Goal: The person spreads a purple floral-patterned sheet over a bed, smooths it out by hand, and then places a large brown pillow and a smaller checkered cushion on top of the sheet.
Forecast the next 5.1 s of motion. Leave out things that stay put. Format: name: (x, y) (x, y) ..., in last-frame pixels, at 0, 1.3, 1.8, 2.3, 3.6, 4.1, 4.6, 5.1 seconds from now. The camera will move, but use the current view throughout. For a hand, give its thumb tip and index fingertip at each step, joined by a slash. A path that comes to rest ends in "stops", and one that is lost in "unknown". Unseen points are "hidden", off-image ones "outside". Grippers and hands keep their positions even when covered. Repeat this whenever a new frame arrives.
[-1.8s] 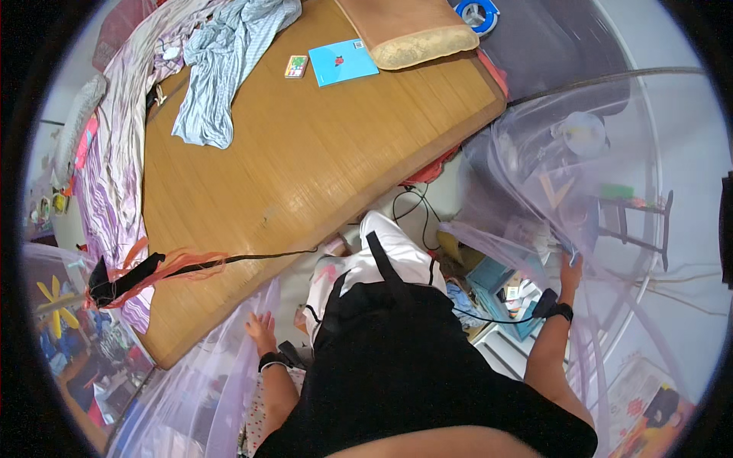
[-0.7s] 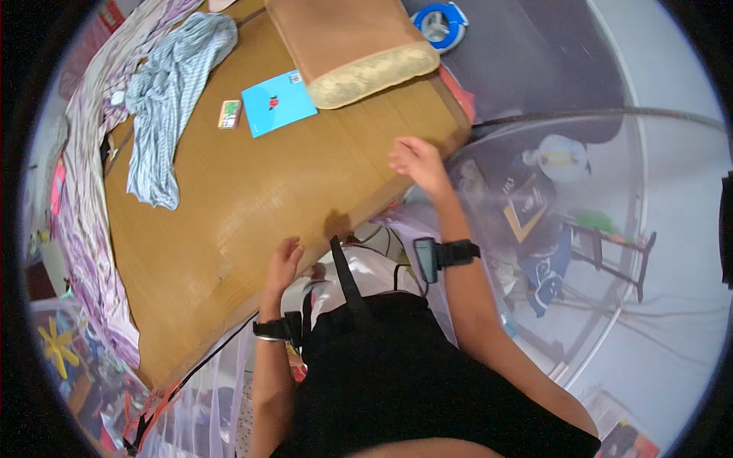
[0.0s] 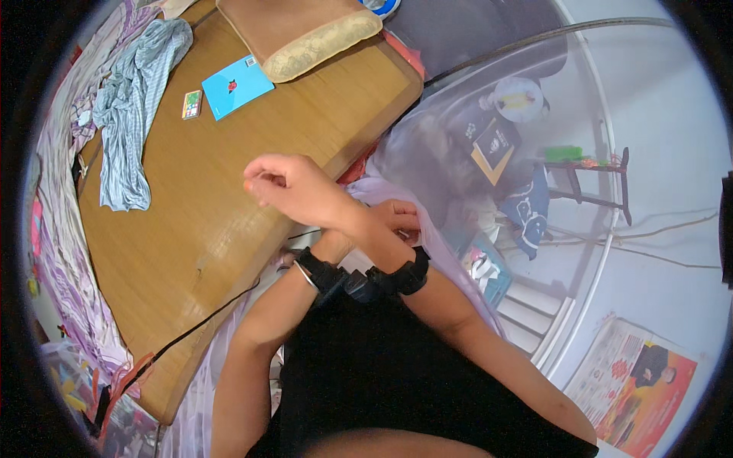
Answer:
small colorful card box: (192, 104) (192, 104) (192, 104) (192, 104) (201, 112) (237, 113) (267, 141) (320, 222)
light blue booklet: (237, 87) (237, 87) (237, 87) (237, 87) (237, 87) (245, 94) (261, 124) (319, 200)
sheer lilac mosquito net: (458, 223) (443, 188) (416, 175) (414, 181) (467, 145) stops
left hand: (416, 226)/(425, 227) (391, 128)/(403, 132) (314, 162)/(321, 164) (210, 214)/(215, 214) (204, 98)/(205, 102) (233, 101)/(227, 114) (262, 131)/(252, 142) (316, 229)/(296, 220)
right hand: (252, 184)/(251, 179) (184, 232)/(190, 246) (370, 147)/(374, 136) (402, 190)/(403, 187) (308, 90)/(318, 80) (309, 90)/(318, 79) (305, 89)/(314, 74) (333, 146)/(338, 145)

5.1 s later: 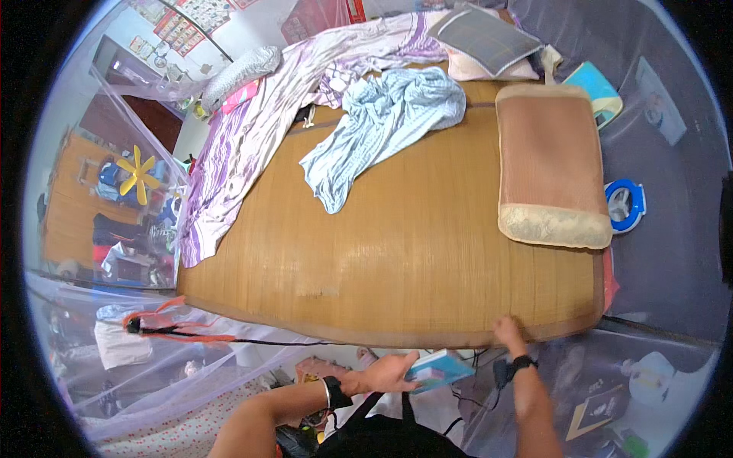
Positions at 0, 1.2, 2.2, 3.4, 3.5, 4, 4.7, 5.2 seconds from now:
small colorful card box: (426, 376) (152, 376) (206, 387) (241, 106) stops
light blue booklet: (441, 368) (149, 367) (208, 381) (232, 122) stops
left hand: (418, 380)/(413, 361) (148, 378)/(152, 382) (199, 386)/(205, 386) (220, 249)/(224, 252) (221, 254)/(225, 257) (226, 243)/(228, 244) (284, 238)/(270, 214) (279, 172)/(279, 167)
right hand: (494, 319)/(498, 321) (322, 375)/(322, 358) (285, 326)/(296, 322) (281, 347)/(285, 350) (283, 344)/(287, 347) (300, 274)/(307, 273) (327, 195)/(336, 185) (324, 198)/(336, 190)

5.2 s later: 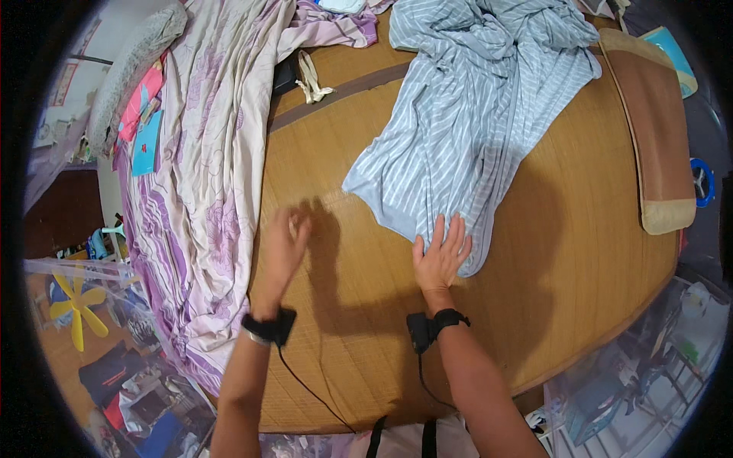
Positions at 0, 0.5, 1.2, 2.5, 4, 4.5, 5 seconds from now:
black and red pocket radio with cream lanyard: (286, 73) (286, 73) (346, 232) (379, 304) stops
small white device with blue strap: (341, 5) (341, 5) (341, 5) (341, 5) (444, 202) (148, 155) (136, 139)
left hand: (309, 222)/(300, 208) (338, 112)/(320, 93) (354, 281)/(360, 275) (341, 131)/(335, 108) (436, 223)/(424, 181) (137, 202)/(144, 193) (327, 303)/(290, 276)
right hand: (423, 235)/(444, 216) (421, 237)/(440, 220) (423, 239)/(443, 218) (425, 240)/(446, 219) (434, 247)/(451, 231) (429, 237)/(452, 224) (430, 239)/(457, 219)

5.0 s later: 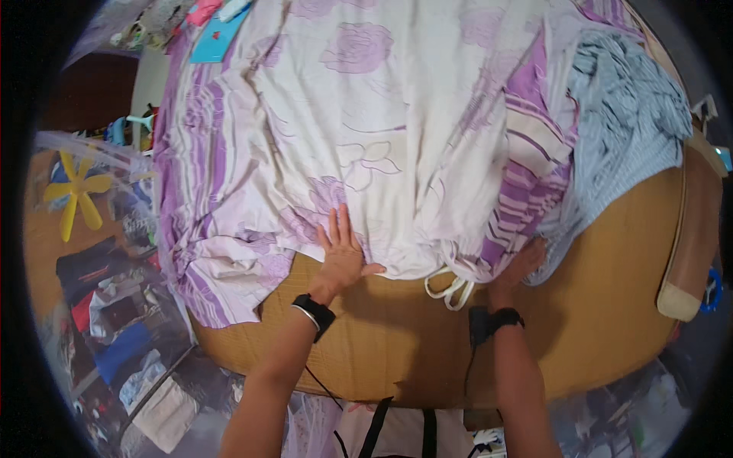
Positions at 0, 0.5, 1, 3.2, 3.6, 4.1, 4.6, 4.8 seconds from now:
black and red pocket radio with cream lanyard: (449, 284) (449, 284) (449, 284) hidden hidden (472, 382) (572, 403) (528, 413)
purple floral bed sheet: (366, 132) (366, 132) (366, 132) (322, 244) (359, 255) (324, 266) (353, 242) (339, 245)
left hand: (381, 265)/(348, 223) (375, 249)/(340, 214) (377, 239)/(341, 203) (406, 437)/(415, 431) outside/(420, 447) outside (305, 366)/(311, 370) (269, 340)/(273, 342)
right hand: (500, 236)/(531, 228) (504, 233)/(531, 222) (444, 293)/(455, 282) (463, 312)/(463, 308) (471, 320)/(474, 315) (473, 396)/(475, 372) (564, 401)/(582, 396) (525, 413)/(544, 406)

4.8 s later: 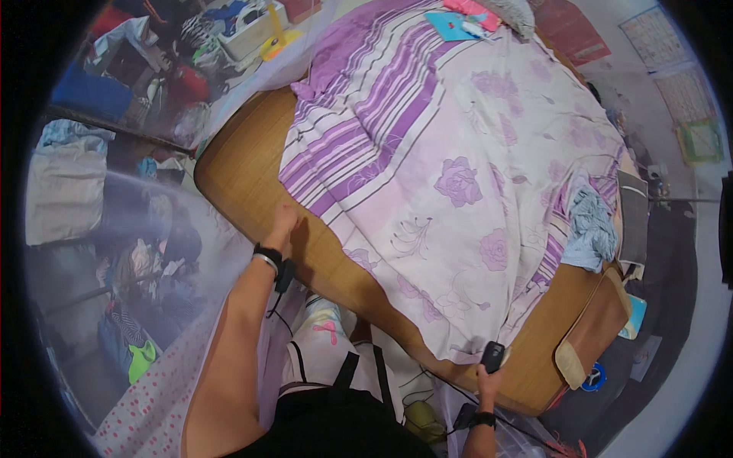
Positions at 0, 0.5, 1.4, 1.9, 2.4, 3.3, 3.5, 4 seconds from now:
black and red pocket radio with cream lanyard: (493, 356) (415, 360) (398, 327) (416, 346) (362, 255) (439, 74) stops
purple floral bed sheet: (452, 177) (447, 166) (408, 173) (408, 173) (401, 154) (401, 155) (395, 153) (385, 153)
left hand: (299, 204)/(301, 208) (297, 161)/(296, 166) (176, 288)/(177, 289) (192, 276)/(188, 272) (221, 184)/(224, 185) (256, 184)/(259, 189) (252, 182)/(255, 189) (209, 167)/(213, 171)
right hand: (483, 364)/(494, 364) (409, 374)/(425, 361) (396, 349)/(414, 332) (406, 359)/(417, 357) (343, 254)/(365, 241) (351, 267)/(360, 265) (351, 249)/(359, 246) (347, 267)/(355, 267)

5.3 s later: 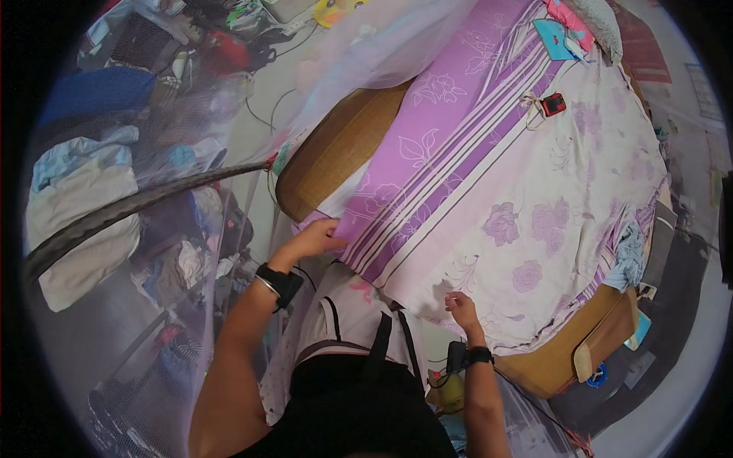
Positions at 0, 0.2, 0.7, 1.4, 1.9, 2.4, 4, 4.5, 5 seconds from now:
purple floral bed sheet: (498, 189) (493, 189) (478, 189) (484, 178) (483, 183) (489, 182) (470, 179) (469, 182) (453, 177)
left hand: (343, 237)/(343, 229) (323, 231)/(321, 229) (311, 213)/(302, 203) (363, 248)/(362, 242) (411, 286)/(410, 283) (362, 141)/(361, 138) (300, 200)/(293, 194) (267, 188)/(265, 190) (233, 187)/(232, 192)
right hand: (447, 295)/(448, 293) (445, 292)/(445, 290) (448, 289)/(448, 288) (474, 301)/(475, 300) (471, 304)/(472, 303) (457, 296)/(456, 295) (447, 310)/(448, 307) (450, 304)/(449, 303) (451, 299)/(451, 298)

